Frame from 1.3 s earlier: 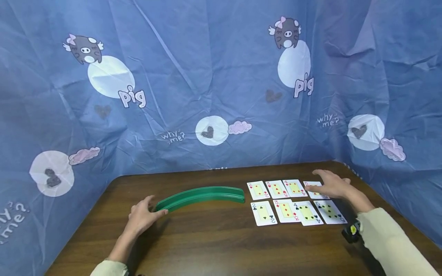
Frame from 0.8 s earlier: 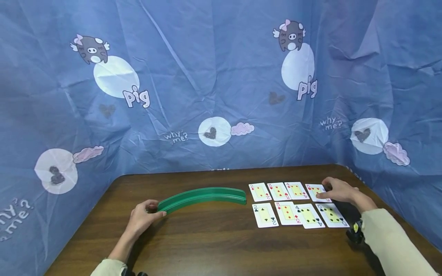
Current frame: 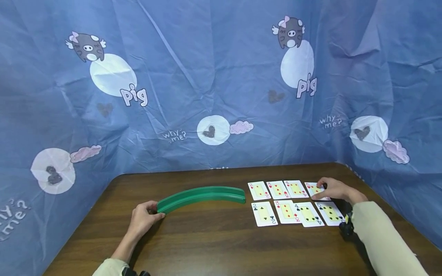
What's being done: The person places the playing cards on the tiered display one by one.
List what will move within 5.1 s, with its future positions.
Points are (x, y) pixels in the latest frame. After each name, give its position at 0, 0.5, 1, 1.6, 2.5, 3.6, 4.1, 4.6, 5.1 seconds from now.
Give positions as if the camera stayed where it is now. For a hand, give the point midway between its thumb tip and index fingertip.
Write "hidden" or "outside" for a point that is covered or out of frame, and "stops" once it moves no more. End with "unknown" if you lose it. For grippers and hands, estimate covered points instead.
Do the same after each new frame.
five of hearts playing card: (317, 191) (317, 191) (317, 191) (317, 191) (317, 191) (319, 188) (320, 188) (321, 185) (311, 175)
right hand: (309, 190) (309, 191) (309, 191) (309, 192) (308, 191) (309, 185) (312, 181) (317, 175) (307, 167)

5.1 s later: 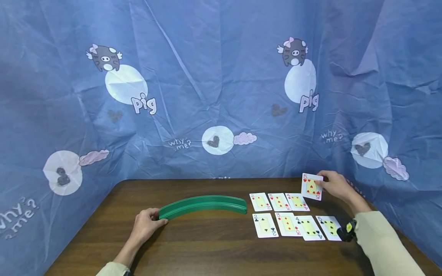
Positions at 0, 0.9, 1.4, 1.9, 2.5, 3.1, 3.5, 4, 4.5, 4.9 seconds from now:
five of hearts playing card: (312, 186) (256, 174) (225, 178) (205, 182) (180, 189) (174, 192) stops
right hand: (308, 179) (256, 168) (227, 170) (207, 174) (184, 180) (177, 182) stops

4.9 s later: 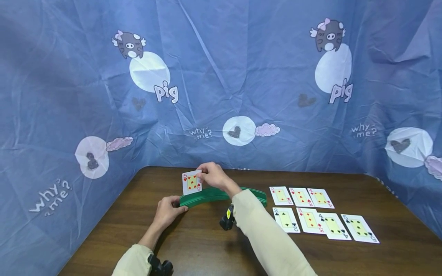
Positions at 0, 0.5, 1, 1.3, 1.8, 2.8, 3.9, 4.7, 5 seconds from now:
right hand: (195, 173) (196, 175) (196, 175) (198, 175) (212, 169) (249, 171) (307, 191) (333, 207) (338, 211)

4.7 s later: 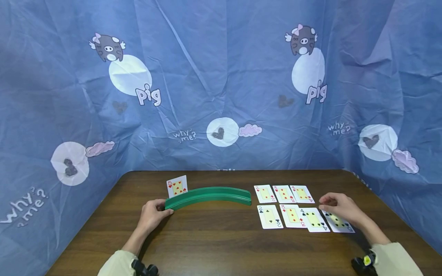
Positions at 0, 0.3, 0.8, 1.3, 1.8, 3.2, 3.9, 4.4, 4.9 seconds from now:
right hand: (313, 202) (318, 205) (325, 215) (327, 219) stops

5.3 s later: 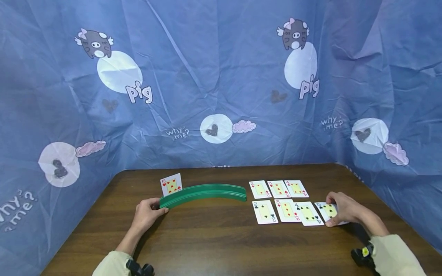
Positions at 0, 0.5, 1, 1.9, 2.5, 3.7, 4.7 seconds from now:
five of spades playing card: (331, 212) (332, 212) (332, 212) (337, 210) (336, 203) (268, 186) (216, 183)
right hand: (320, 210) (319, 207) (319, 207) (328, 198) (332, 187) (268, 176) (218, 173)

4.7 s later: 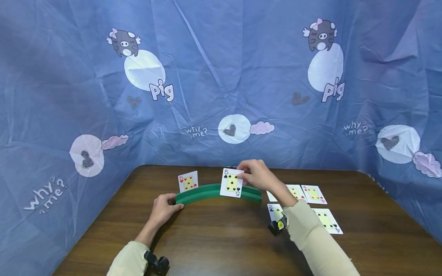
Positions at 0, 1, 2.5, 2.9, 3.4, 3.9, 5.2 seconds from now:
five of spades playing card: (232, 182) (199, 181) (191, 191) stops
right hand: (234, 173) (204, 171) (196, 179) (197, 180) (201, 182) (239, 174) (305, 191)

